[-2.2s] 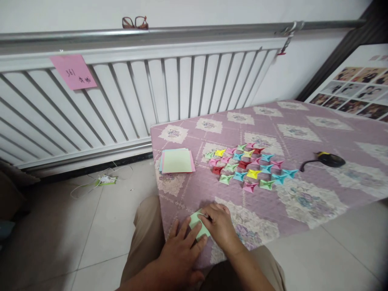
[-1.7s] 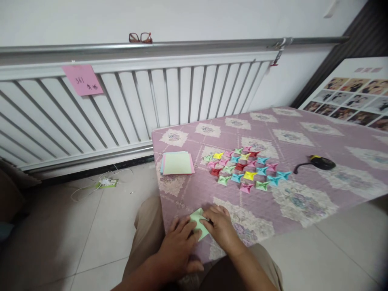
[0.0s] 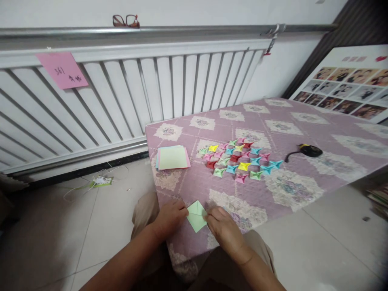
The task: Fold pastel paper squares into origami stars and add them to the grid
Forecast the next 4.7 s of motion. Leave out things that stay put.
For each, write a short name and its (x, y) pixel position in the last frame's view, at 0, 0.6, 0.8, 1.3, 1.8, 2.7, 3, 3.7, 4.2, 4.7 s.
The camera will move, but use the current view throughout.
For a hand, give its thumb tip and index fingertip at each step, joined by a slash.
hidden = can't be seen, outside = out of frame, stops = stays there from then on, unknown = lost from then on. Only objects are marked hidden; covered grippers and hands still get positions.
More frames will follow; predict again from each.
left hand: (185, 213)/(184, 218) (185, 215)/(183, 219) (184, 216)/(183, 219) (186, 222)/(188, 219) (190, 226)/(194, 219) (188, 222)/(194, 211) (199, 237)/(206, 222) (201, 263)/(203, 227) stops
right hand: (205, 219)/(205, 223) (205, 220)/(203, 224) (205, 221)/(204, 224) (213, 226)/(204, 221) (201, 233)/(196, 217) (204, 242)/(201, 222) (207, 243)/(201, 222) (210, 218)/(208, 206) (202, 207)/(202, 208) (202, 210)/(200, 204)

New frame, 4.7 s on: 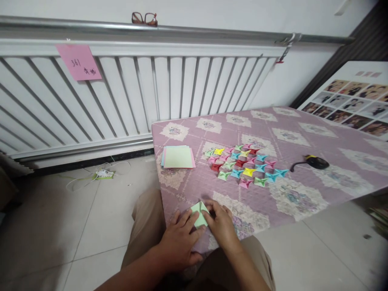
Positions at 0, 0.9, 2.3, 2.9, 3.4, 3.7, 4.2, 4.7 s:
left hand: (202, 261)/(205, 227) (197, 216)/(199, 213) (197, 222)/(200, 222) (203, 228)/(201, 220) (201, 230)/(203, 219) (201, 229)/(203, 221) (194, 243)/(200, 223) (191, 241)/(189, 213)
right hand: (206, 211)/(204, 205) (208, 216)/(207, 219) (208, 223)/(206, 224) (209, 222)/(206, 223) (219, 232)/(211, 224) (207, 236)/(203, 221) (199, 241)/(198, 222) (198, 243)/(197, 224)

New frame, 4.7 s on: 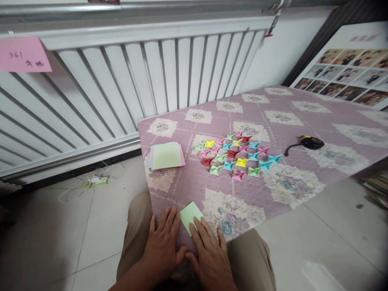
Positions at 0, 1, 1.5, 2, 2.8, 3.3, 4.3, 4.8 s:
left hand: (184, 246)/(180, 216) (199, 263)/(197, 224) (198, 264)/(198, 226) (194, 255)/(197, 224) (192, 258)/(196, 228) (185, 219)/(185, 209) (184, 217)/(187, 213) (184, 216)/(188, 216)
right hand: (192, 246)/(188, 227) (195, 249)/(186, 229) (194, 255)/(188, 250) (200, 230)/(194, 226) (201, 217)/(202, 212) (200, 217)/(202, 212) (200, 218)/(202, 213) (198, 217)/(199, 217)

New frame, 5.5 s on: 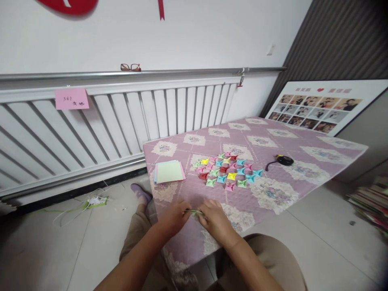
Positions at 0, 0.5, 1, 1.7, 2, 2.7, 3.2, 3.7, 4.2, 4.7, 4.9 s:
light green folded origami paper: (193, 213) (193, 233) (193, 230) stops
left hand: (187, 211)/(190, 213) (189, 232)/(186, 235) (185, 237)/(186, 239) (186, 230)/(183, 234) (187, 229)/(182, 232) (188, 229)/(182, 231) (187, 229)/(182, 230) (191, 235)/(192, 234) (192, 236)/(195, 233) (191, 235)/(194, 234) (189, 232)/(194, 233)
right hand: (199, 213)/(198, 215) (197, 231)/(196, 234) (201, 237)/(200, 239) (203, 231)/(205, 238) (202, 231)/(205, 239) (202, 230)/(206, 239) (202, 230)/(206, 238) (203, 231)/(206, 239) (204, 231)/(206, 235) (196, 240)/(190, 236) (194, 241)/(188, 235)

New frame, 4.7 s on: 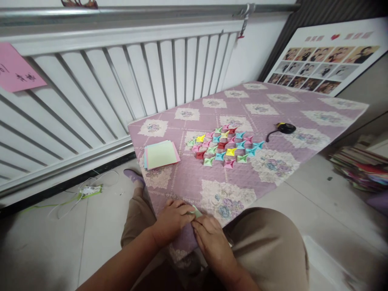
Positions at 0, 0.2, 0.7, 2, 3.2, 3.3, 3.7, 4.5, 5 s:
left hand: (191, 220)/(195, 218) (189, 217)/(195, 217) (180, 216)/(191, 208) (191, 234)/(195, 220) (189, 238)/(192, 221) (188, 239)/(190, 221) (180, 237)/(182, 219) (184, 220)/(186, 217) (185, 219)/(187, 217)
right hand: (197, 227)/(191, 223) (196, 227)/(189, 222) (189, 235)/(185, 220) (215, 235)/(203, 224) (197, 223)/(191, 218) (197, 222)/(191, 219) (195, 223)/(193, 220) (198, 219)/(194, 221) (195, 216)/(194, 221)

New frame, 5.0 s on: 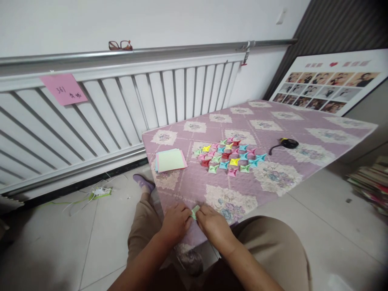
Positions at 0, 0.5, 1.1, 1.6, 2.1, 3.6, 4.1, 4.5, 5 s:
light green folded origami paper: (195, 213) (191, 208) (193, 212) (195, 223) (196, 233) (195, 224) (196, 227) (197, 226) (193, 220)
left hand: (190, 218)/(191, 217) (188, 218)/(195, 213) (192, 222)/(194, 222) (189, 226)/(188, 229) (189, 232)/(189, 239) (198, 233)/(201, 234) (199, 235)/(199, 241) (197, 235)/(199, 240) (195, 229)/(197, 234)
right hand: (199, 216)/(198, 220) (201, 212)/(199, 217) (201, 213)/(201, 219) (202, 223)/(196, 226) unknown

